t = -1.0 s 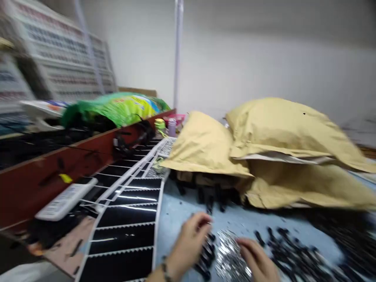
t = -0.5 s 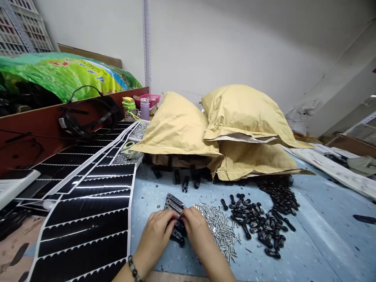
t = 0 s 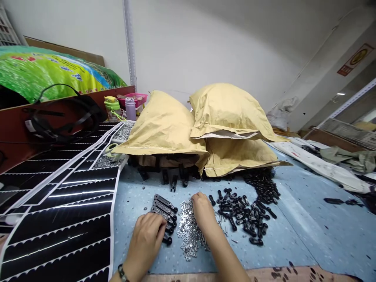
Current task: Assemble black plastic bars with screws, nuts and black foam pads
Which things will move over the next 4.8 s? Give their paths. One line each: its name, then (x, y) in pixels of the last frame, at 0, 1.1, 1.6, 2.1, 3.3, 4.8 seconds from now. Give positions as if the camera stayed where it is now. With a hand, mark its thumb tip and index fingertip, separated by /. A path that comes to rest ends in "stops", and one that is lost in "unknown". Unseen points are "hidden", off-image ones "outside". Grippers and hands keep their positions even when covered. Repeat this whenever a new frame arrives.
green electric screwdriver: hidden hidden hidden (275, 245) (207, 198) (225, 212)
black plastic bar: (167, 229) hidden (164, 226) (162, 231) (162, 232) (158, 232)
black plastic bar: (164, 217) hidden (165, 219) (164, 223) (165, 225) (162, 225)
black plastic bar: (164, 209) hidden (167, 213) (165, 217) hidden (164, 219)
black plastic bar: (165, 202) hidden (169, 208) (166, 212) hidden (167, 213)
left hand: (163, 224)/(165, 228) (158, 236)/(165, 207) (163, 233)/(169, 197) (161, 241)/(163, 206) (164, 242)/(164, 207) (167, 242)/(165, 208)
right hand: (196, 200)/(190, 200) (168, 232)/(163, 236) unknown

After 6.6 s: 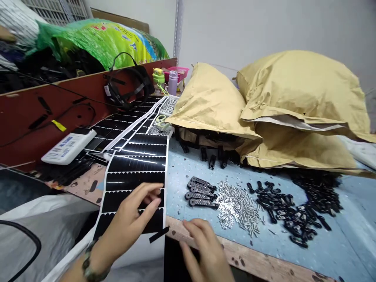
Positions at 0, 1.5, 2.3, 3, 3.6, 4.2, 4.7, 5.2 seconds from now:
sheet of black foam pads: (135, 176) (135, 176) (135, 176) (135, 176) (135, 176) (143, 183) (148, 183) (149, 181)
black foam pad strip: (159, 234) (200, 201) (200, 200) (202, 202) stops
left hand: (162, 200)/(167, 184) (183, 218)/(196, 205) (181, 214)/(198, 202) unknown
right hand: (178, 239)/(175, 222) (206, 198)/(203, 201) (208, 200)/(210, 195) unknown

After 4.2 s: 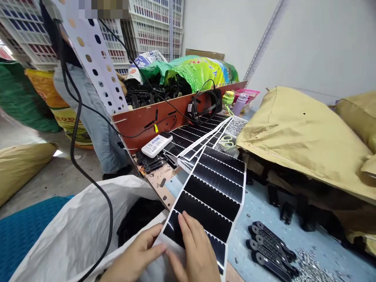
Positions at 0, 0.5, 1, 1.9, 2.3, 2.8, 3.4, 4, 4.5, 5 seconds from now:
sheet of black foam pads: (207, 200) (208, 200) (222, 202) (258, 203) stops
black plastic bar: (266, 254) (266, 254) (266, 254) (271, 249) (268, 249) (267, 248) (267, 249) (271, 255) (274, 260) (274, 260)
black foam pad strip: hidden hidden (198, 224) (274, 249) (269, 248) (268, 247) (268, 249) (271, 256) (273, 262) (273, 262)
black foam pad strip: hidden hidden hidden hidden hidden hidden hidden (242, 229) (264, 251) (263, 252)
left hand: (171, 241)/(178, 223) (175, 231)/(181, 214) (180, 219)/(194, 229) (234, 257)/(266, 255) (232, 256)/(261, 250) (232, 254)/(265, 251) (241, 257)/(267, 249) (254, 226)/(256, 215) (255, 261)/(274, 252) (260, 262)/(277, 251)
right hand: (176, 245)/(179, 218) (187, 221)/(180, 218) (198, 221)/(200, 213) (291, 259)/(291, 271) (284, 251)/(285, 264) (282, 249)/(284, 264) (276, 248)/(291, 274) (275, 241)/(268, 226) (290, 250)/(292, 266) (283, 250)/(291, 267)

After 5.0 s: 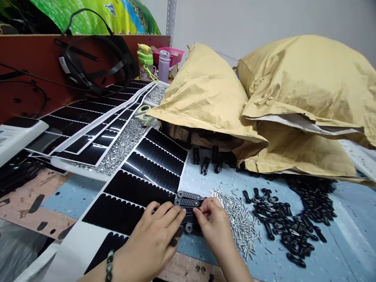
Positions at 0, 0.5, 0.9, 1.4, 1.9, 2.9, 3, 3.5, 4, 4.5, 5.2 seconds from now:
black foam pad strip: hidden (173, 213) (186, 201) (186, 201) (186, 202) (188, 203) (188, 203) (192, 204) (192, 204) (192, 204) hidden
black foam pad strip: hidden (162, 215) hidden hidden hidden hidden hidden (202, 195) (191, 195) (190, 196) hidden
black foam pad strip: hidden (154, 221) hidden hidden hidden hidden hidden (164, 204) hidden hidden hidden
left hand: (174, 232)/(189, 211) (160, 216)/(177, 196) (166, 223)/(182, 204) (166, 223)/(183, 204) (171, 223)/(186, 202) (172, 220)/(186, 203) (171, 216)/(186, 203) (172, 201)/(184, 182) (176, 214)/(188, 197) (182, 213)/(191, 194) (190, 237)/(194, 191)
right hand: (197, 205)/(201, 215) (187, 216)/(183, 209) (192, 194)/(192, 199) (191, 194)/(192, 199) (190, 193)/(191, 199) (194, 198)/(197, 197) (194, 199)/(197, 192) (205, 196)/(204, 204) (199, 189)/(200, 202) (195, 190)/(199, 199) (189, 214)/(188, 193)

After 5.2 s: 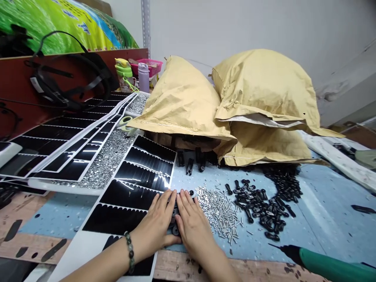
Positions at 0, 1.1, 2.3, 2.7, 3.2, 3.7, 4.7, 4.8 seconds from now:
black plastic bar: hidden hidden (179, 246) (181, 244) (192, 245) (185, 249) (184, 241) (186, 238)
black foam pad strip: hidden hidden hidden hidden hidden (184, 245) (184, 240) (186, 237)
left hand: (180, 236)/(179, 192) (173, 226)/(185, 197) (173, 245)/(175, 204) (176, 236)/(183, 201) (176, 235)/(177, 199) (168, 273)/(181, 256) (166, 271)/(183, 249) (164, 268)/(183, 249)
right hand: (177, 214)/(175, 194) (177, 235)/(178, 207) (193, 198)/(190, 201) (195, 215)/(189, 201) (213, 229)/(206, 221) (190, 237)/(187, 239) (190, 233)/(189, 229) (192, 236)/(192, 226)

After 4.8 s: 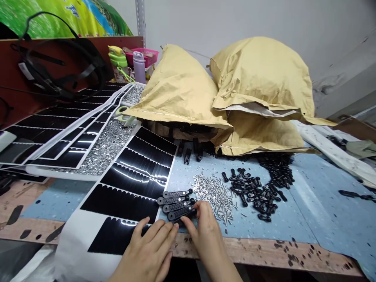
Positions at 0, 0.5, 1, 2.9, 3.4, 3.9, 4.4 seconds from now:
sheet of black foam pads: (126, 196) (126, 196) (124, 203) hidden hidden (123, 197) (123, 197)
black foam pad strip: hidden hidden hidden hidden hidden (173, 254) (181, 215)
left hand: (163, 245)/(181, 228) (139, 258)/(152, 232) outside/(102, 252) unknown
right hand: (189, 218)/(190, 209) (197, 241)/(192, 226) (112, 269)/(117, 230) unknown

